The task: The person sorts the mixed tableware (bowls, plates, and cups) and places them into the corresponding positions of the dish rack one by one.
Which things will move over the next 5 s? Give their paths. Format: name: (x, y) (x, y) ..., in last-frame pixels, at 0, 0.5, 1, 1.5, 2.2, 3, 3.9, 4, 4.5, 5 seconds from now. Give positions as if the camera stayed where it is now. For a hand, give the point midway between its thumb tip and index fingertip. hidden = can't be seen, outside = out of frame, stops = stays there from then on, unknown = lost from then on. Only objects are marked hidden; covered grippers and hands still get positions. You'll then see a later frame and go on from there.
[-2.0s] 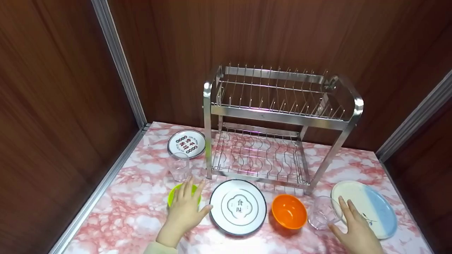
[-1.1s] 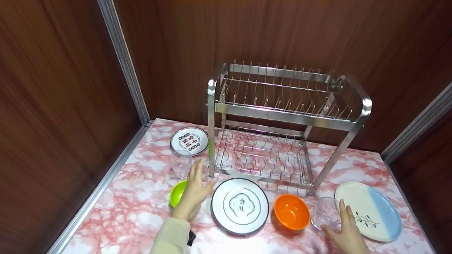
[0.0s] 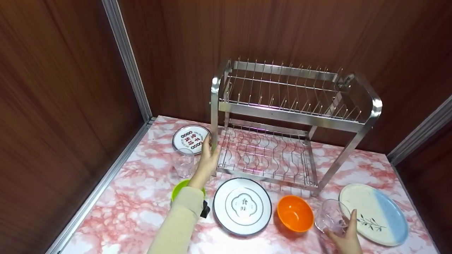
clear plastic cup: (332, 216) (332, 216) (332, 216) (333, 217) (345, 212) (306, 177) (270, 141) (266, 138) (251, 133) (243, 135)
right hand: (345, 218) (340, 219) (337, 218) (334, 217) (344, 212) (314, 178) (279, 142) (275, 140) (259, 133) (250, 131)

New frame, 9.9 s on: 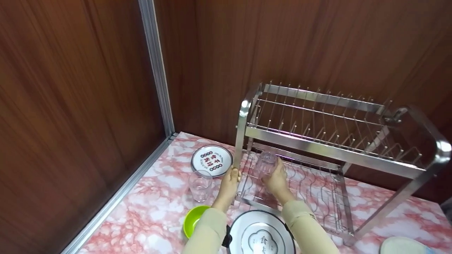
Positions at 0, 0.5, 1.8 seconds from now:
right hand: (274, 166) (278, 174) (325, 214)

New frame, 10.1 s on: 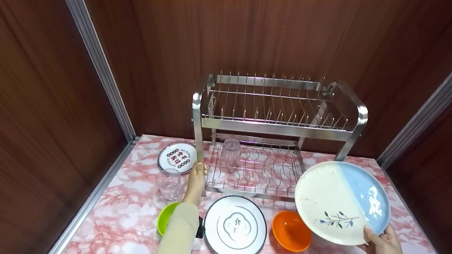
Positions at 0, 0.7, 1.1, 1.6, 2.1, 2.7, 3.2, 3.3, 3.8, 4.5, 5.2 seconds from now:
blue and cream plate with leaf sprig: (343, 203) (351, 185) (352, 179) (346, 165) (345, 154) (349, 134) (360, 111) (362, 107) (363, 90) (366, 78) (363, 68)
right hand: (370, 217) (383, 202) (386, 195) (380, 181) (382, 168) (386, 146) (399, 122) (402, 117) (402, 98) (401, 86) (395, 77)

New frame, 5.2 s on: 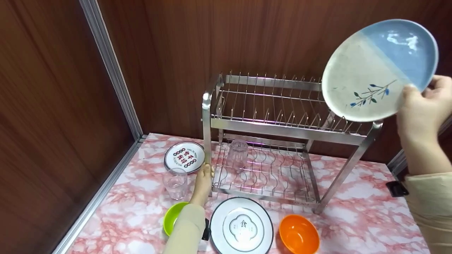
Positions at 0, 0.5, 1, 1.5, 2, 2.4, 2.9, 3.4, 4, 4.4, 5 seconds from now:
blue and cream plate with leaf sprig: (380, 71) (354, 74) (341, 82) (340, 85) (343, 85) (342, 85) (343, 85) (345, 86) (340, 86) stops
right hand: (415, 80) (384, 79) (368, 87) (365, 91) (367, 90) (367, 89) (369, 90) (366, 91) (359, 91) stops

